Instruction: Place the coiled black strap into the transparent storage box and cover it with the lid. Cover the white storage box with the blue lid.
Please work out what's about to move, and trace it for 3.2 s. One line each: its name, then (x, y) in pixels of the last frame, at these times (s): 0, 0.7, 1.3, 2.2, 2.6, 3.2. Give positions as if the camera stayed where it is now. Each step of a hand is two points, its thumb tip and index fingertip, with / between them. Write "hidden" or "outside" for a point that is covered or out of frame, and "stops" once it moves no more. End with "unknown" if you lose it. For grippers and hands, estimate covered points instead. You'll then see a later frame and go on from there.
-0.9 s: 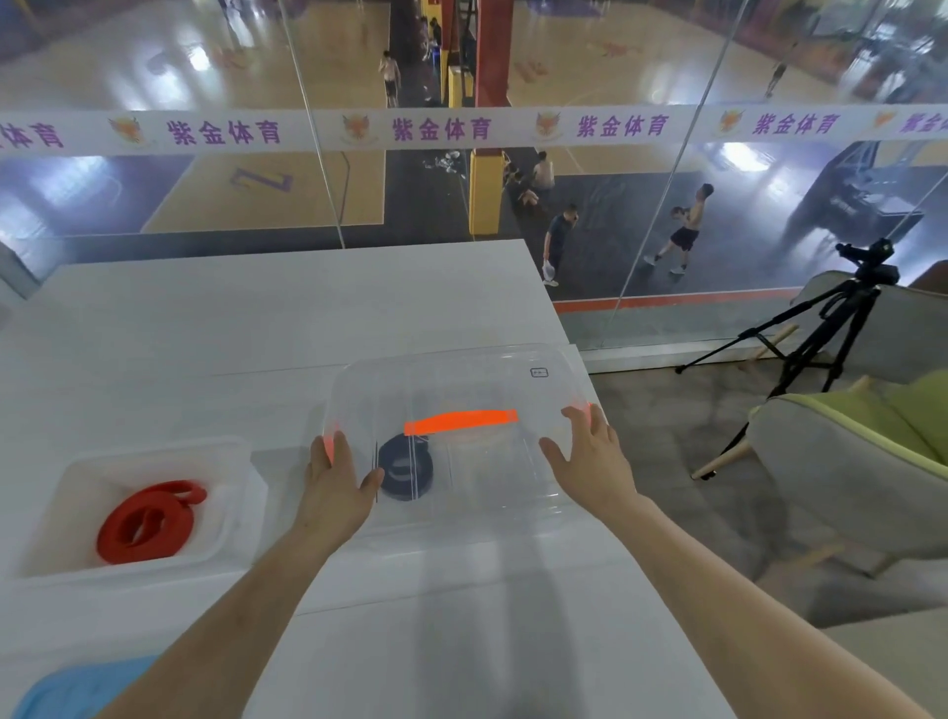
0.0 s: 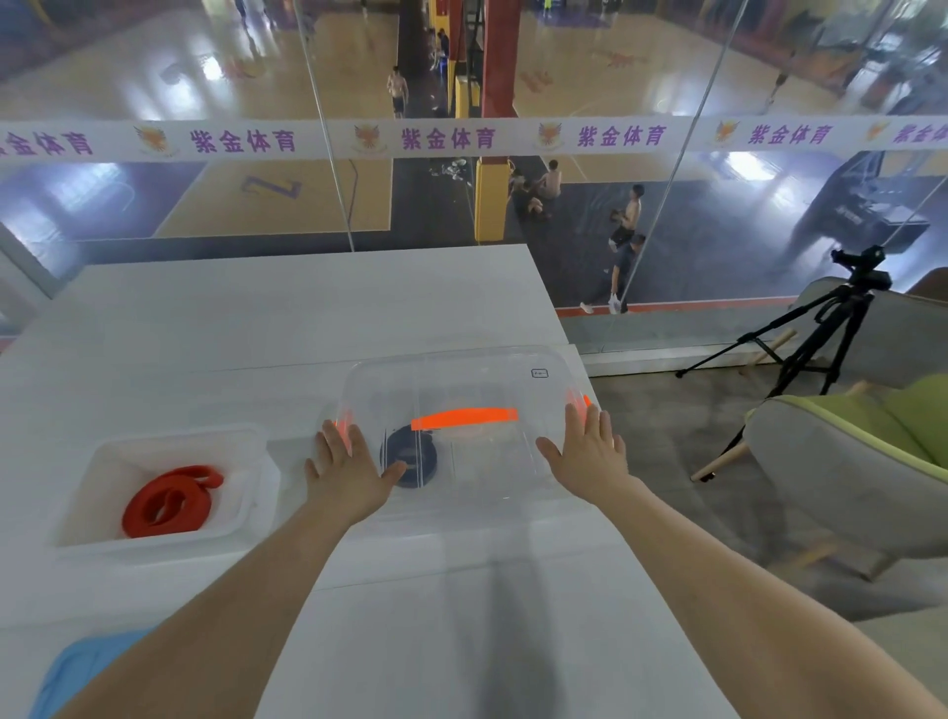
blue lid with orange handle: (86, 674) (86, 674) outside (103, 693) (111, 553) (171, 484)
left hand: (400, 456)/(349, 421) (242, 667)/(226, 624) outside/(33, 711) outside/(8, 689) outside (98, 513)/(89, 487)
right hand: (541, 437)/(571, 407) (344, 622)/(357, 572) outside/(201, 683) outside/(187, 678) (161, 584)/(181, 550) (189, 512)/(224, 479)

